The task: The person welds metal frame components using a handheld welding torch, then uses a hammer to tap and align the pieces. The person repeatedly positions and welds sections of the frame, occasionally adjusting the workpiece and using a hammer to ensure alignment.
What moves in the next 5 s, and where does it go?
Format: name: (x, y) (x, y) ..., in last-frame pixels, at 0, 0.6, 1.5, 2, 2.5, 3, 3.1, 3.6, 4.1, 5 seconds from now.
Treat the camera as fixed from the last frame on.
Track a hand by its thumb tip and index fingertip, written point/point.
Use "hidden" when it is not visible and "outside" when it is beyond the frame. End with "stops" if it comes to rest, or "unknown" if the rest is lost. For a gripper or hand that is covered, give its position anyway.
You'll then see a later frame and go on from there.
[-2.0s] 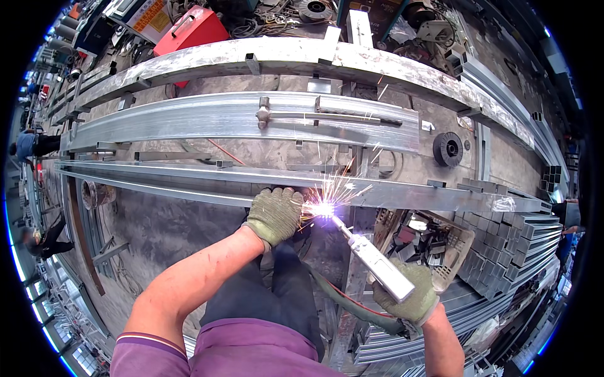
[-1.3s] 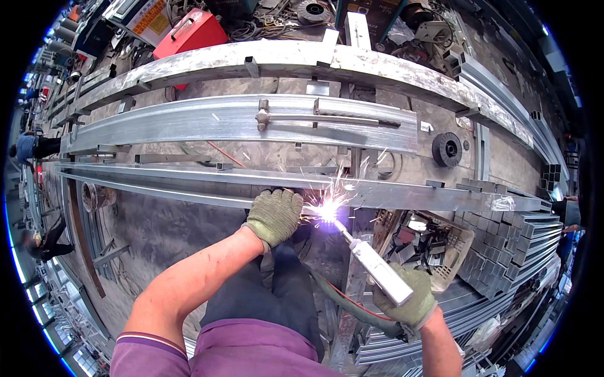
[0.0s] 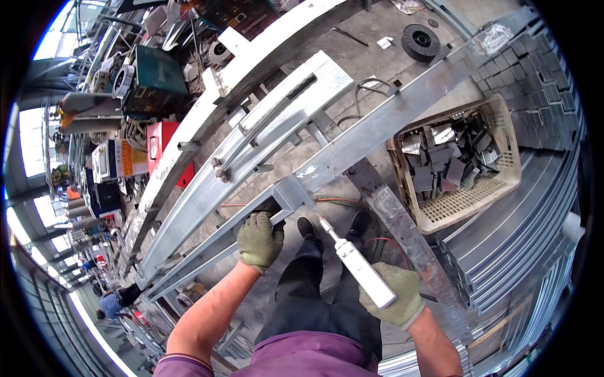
handheld welding torch: (363, 272) (370, 260) (250, 280) (200, 250) (208, 232) (206, 226) (203, 226) (189, 216) (191, 215) (187, 219)
ball-peen hammer with metal handle: (249, 138) (249, 138) (249, 138) (249, 138) (252, 144) (251, 143) (268, 141) (344, 228) (345, 229) (268, 253)
left hand: (279, 226)/(268, 216) (280, 224)/(268, 215) (266, 315)/(267, 283) (237, 266)/(230, 262) (236, 254)/(225, 240) (237, 251)/(222, 235) (237, 251)/(224, 237) (222, 242)/(214, 242) stops
right hand: (365, 286)/(369, 277) (366, 275)/(369, 268) (234, 294)/(233, 281) (211, 267)/(209, 241) (255, 151)/(255, 139) (247, 149)/(266, 142) (273, 147)/(294, 149) (346, 227)/(336, 235) (343, 231)/(340, 239) (273, 261)/(278, 237)

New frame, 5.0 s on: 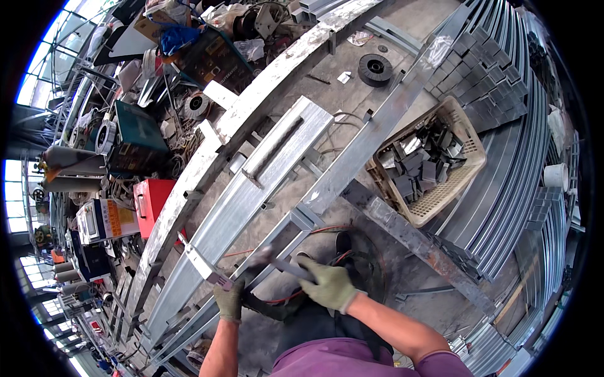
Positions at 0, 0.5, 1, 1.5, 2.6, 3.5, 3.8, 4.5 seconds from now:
handheld welding torch: (202, 265) (208, 263) (226, 242) (214, 301) (182, 369) (152, 340) (150, 342) (154, 336)
ball-peen hammer with metal handle: (297, 272) (275, 262) (280, 254) hidden (161, 318) (151, 325) stops
left hand: (241, 280)/(234, 279) (243, 280)/(235, 276) (259, 267)/(245, 262) (245, 312)/(242, 307) (179, 360)/(180, 359) (167, 351)/(168, 347) (160, 352)/(162, 347) (149, 349)/(148, 342)
right hand: (301, 280)/(300, 258) (282, 271)/(279, 258) (293, 259)/(291, 242) (296, 249)/(298, 227) (166, 317)/(164, 313) (157, 353)/(154, 348) (155, 348)/(153, 344) (158, 342)/(158, 339)

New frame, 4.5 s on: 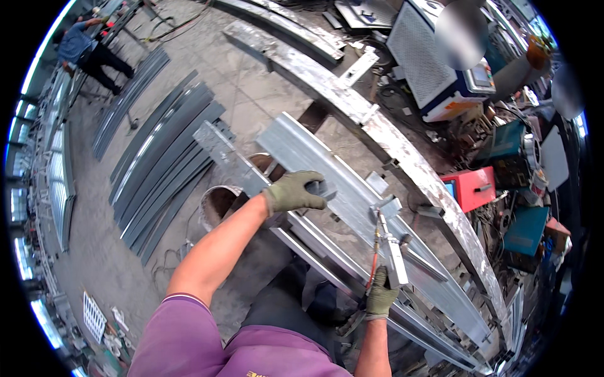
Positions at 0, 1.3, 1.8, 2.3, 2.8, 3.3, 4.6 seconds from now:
handheld welding torch: (394, 259) (394, 265) (395, 263) (393, 262) (351, 215) (318, 215) (239, 232)
small metal channel bracket: (322, 189) (279, 215) (280, 213) (278, 213) (280, 214) (282, 217) (285, 218)
left hand: (323, 206)/(320, 181) (280, 230)/(276, 218) (280, 227)/(278, 217) (281, 228)/(277, 217) (284, 230)/(278, 214) (280, 241)/(272, 215) (267, 252)/(265, 246)
right hand: (381, 268)/(386, 265) (381, 271)/(386, 266) (382, 270)/(387, 264) (377, 270)/(379, 267) (334, 231)/(338, 222) (304, 232)/(308, 222) (297, 228)/(291, 223)

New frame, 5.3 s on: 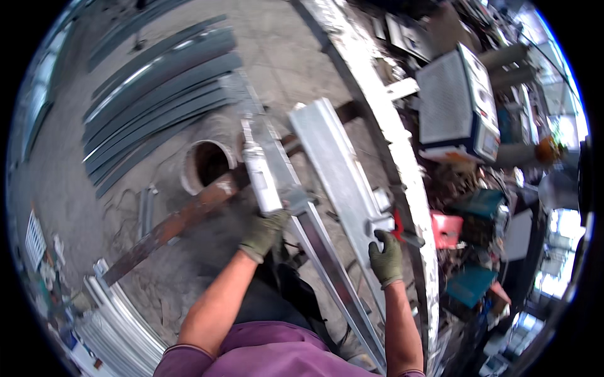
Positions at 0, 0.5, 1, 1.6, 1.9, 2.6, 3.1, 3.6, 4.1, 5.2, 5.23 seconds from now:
handheld welding torch: (261, 179) (246, 175) (260, 175) (275, 174) (273, 172) (250, 190) (235, 204) (310, 249) (364, 255) (352, 272) (352, 272)
ball-peen hammer with metal handle: hidden (388, 279) (373, 251) (335, 233) (326, 233) (323, 230) (378, 265) (382, 270) stops
left hand: (289, 214)/(286, 208) (277, 209)/(275, 205) (286, 207)/(283, 203) (291, 208)/(284, 198) (289, 208)/(284, 198) (280, 224)/(276, 212) (274, 234)/(270, 231) (323, 283)/(320, 271) (338, 290)/(344, 266) (300, 225)/(288, 191) (300, 225)/(288, 191)
right hand: (372, 245)/(375, 233) (379, 273)/(385, 269) (368, 243)/(369, 241) (330, 225)/(339, 224) (319, 228)/(329, 225) (316, 225)/(325, 225) (370, 257)/(377, 255) (374, 264)/(379, 259) (340, 266)/(343, 257) (327, 275)/(328, 275) (328, 275)/(328, 275)

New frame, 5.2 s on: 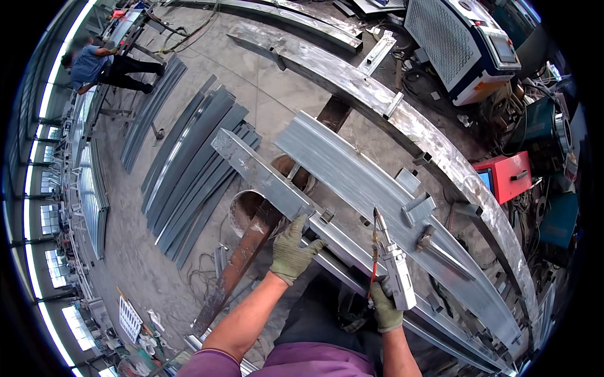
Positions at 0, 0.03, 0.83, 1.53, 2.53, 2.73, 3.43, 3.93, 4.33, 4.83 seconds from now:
handheld welding torch: (397, 276) (397, 276) (419, 195) (414, 192) stops
left hand: (325, 243)/(303, 214) (325, 243)/(303, 215) (331, 240)/(309, 214) (330, 242)/(308, 216) (317, 243)/(306, 220) (318, 242)/(307, 219) (311, 243)/(306, 221) (318, 242)/(304, 222) (324, 237)/(307, 221) (317, 236)/(310, 218)
right hand: (371, 286)/(373, 284) (372, 286)/(373, 285) (398, 219)/(402, 217) (390, 250)/(406, 236) (332, 245)/(324, 215) (333, 245)/(325, 215) (333, 249)/(324, 216) (332, 245)/(324, 214) stops

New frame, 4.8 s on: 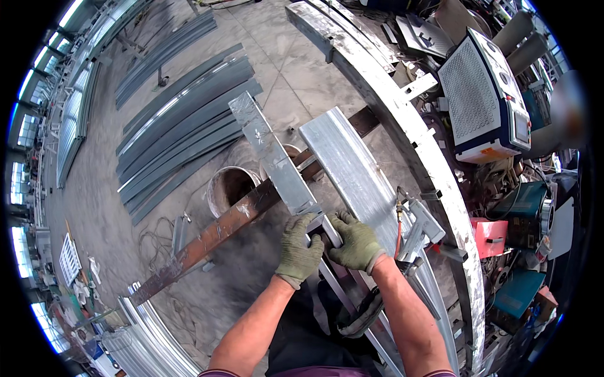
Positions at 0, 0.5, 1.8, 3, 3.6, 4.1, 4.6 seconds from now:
ball-peen hammer with metal handle: (422, 292) (422, 292) (422, 292) (469, 292) (378, 202) (378, 193) (391, 196)
left hand: (315, 237)/(314, 216) (313, 235)/(316, 213) (319, 238)/(311, 217) (322, 234)/(312, 215) (328, 239)/(317, 217) (326, 240)/(314, 218) (322, 240)/(313, 217)
right hand: (328, 247)/(330, 215) (326, 246)/(328, 214) (323, 251)/(326, 219) (470, 296)/(461, 299) (375, 200)/(388, 210) (372, 195)/(388, 199) (389, 198)/(400, 207)

